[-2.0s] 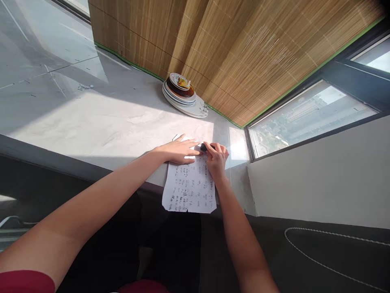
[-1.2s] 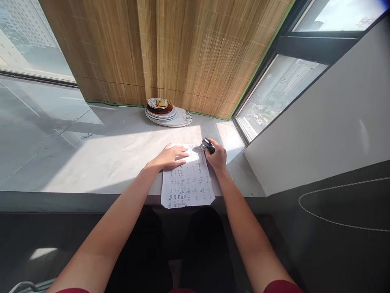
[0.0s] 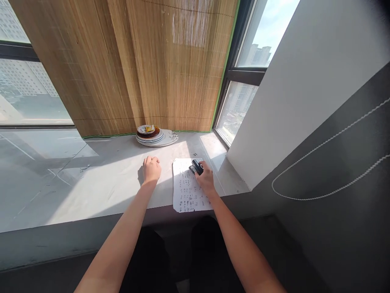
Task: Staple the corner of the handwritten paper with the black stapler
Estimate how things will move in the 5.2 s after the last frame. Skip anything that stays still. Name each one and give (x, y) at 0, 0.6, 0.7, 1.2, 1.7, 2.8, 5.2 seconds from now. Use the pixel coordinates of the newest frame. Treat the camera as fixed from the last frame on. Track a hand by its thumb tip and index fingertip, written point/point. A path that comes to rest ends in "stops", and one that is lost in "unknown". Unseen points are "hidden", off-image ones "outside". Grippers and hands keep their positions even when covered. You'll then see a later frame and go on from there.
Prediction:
handwritten paper: (190, 186) (191, 185) (191, 185) (191, 185) (191, 185) (155, 186) (166, 187)
left hand: (155, 164)/(161, 165) (102, 180)/(99, 174) (103, 180)/(100, 174) (102, 181)/(99, 175) (92, 175)/(98, 174) (142, 185)/(146, 176) (134, 173)/(145, 167)
right hand: (196, 172)/(197, 166) (203, 156)/(201, 155) (198, 158)/(195, 156) (189, 162)/(185, 158) (134, 163)/(133, 159) (171, 162)/(169, 161) (185, 168)/(185, 177)

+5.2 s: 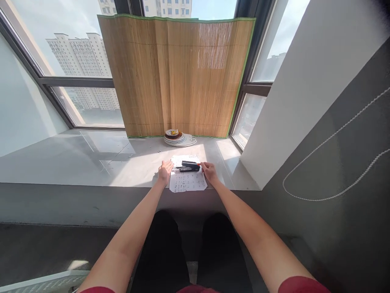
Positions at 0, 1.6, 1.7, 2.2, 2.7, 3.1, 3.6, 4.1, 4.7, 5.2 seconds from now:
black stapler: (190, 166) (181, 159) (186, 159) (192, 166) stops
left hand: (163, 161)/(170, 160) (172, 166)/(172, 160) (172, 166)/(173, 160) (174, 162)/(177, 167) (169, 164)/(175, 165) (161, 168)/(159, 165) (161, 169)/(159, 166) (159, 165)/(160, 163) (159, 160)/(163, 157) (169, 165)/(173, 167)
right hand: (201, 163)/(201, 171) (189, 161)/(184, 159) (191, 162)/(189, 159) (180, 167)/(172, 165) (181, 161)/(179, 162) (210, 158)/(209, 159) (209, 151)/(210, 151) (210, 164)/(209, 166) (210, 163)/(209, 166) (205, 162)/(205, 165)

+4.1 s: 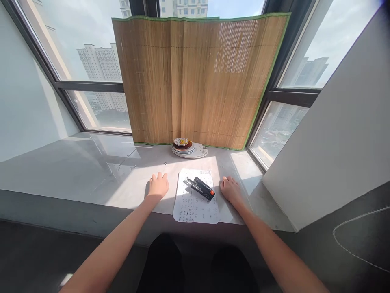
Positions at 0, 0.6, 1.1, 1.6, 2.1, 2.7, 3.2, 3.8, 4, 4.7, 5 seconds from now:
black stapler: (203, 189) (203, 189) (203, 189) (202, 187) (205, 189) (205, 189) (206, 187) (205, 186) (219, 186) stops
left hand: (164, 179)/(166, 176) (165, 173)/(170, 168) (176, 181)/(181, 184) (184, 179)/(187, 178) (187, 183)/(190, 184) (189, 185)/(192, 185) (191, 189)/(191, 177) (185, 184)/(187, 180) (184, 183)/(186, 182) (153, 181)/(151, 177) (153, 181)/(150, 178)
right hand: (224, 182)/(222, 184) (224, 181)/(223, 184) (219, 180)/(219, 184) (202, 193)/(202, 186) (206, 194)/(205, 186) (206, 194)/(205, 186) (207, 192)/(206, 185) (206, 191)/(206, 184) (219, 192)/(219, 186) (220, 177)/(219, 169) (213, 174)/(211, 168)

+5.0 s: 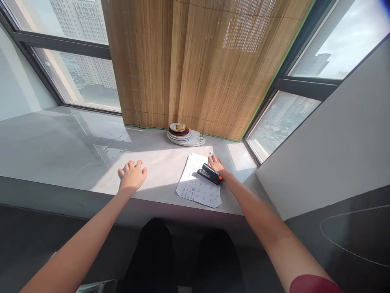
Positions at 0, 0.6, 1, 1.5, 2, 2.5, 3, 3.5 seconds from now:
black stapler: (210, 174) (210, 174) (210, 174) (210, 174) (210, 174) (198, 175) stops
left hand: (144, 167)/(142, 164) (144, 168)/(142, 164) (144, 169)/(142, 165) (137, 169)/(142, 165) (162, 174)/(170, 171) (183, 183)/(185, 173) (183, 181)/(183, 171) (175, 169)/(177, 162)
right hand: (208, 164)/(207, 158) (201, 161)/(202, 152) (184, 159)/(183, 152) (171, 163)/(168, 157) (199, 168)/(196, 160) (203, 177)/(204, 171) (209, 173)/(208, 167) (216, 172)/(217, 184)

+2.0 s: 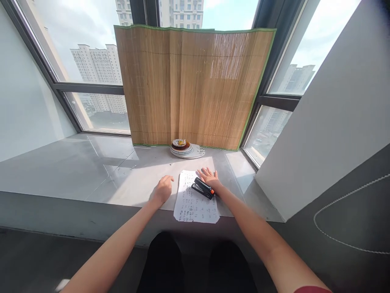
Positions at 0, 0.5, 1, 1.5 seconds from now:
left hand: (168, 185)/(175, 182) (188, 192)/(189, 183) (187, 190)/(187, 181) (180, 180)/(181, 173)
right hand: (201, 178)/(198, 171) (205, 185)/(206, 180) (210, 181)/(209, 175) (216, 179)/(218, 190)

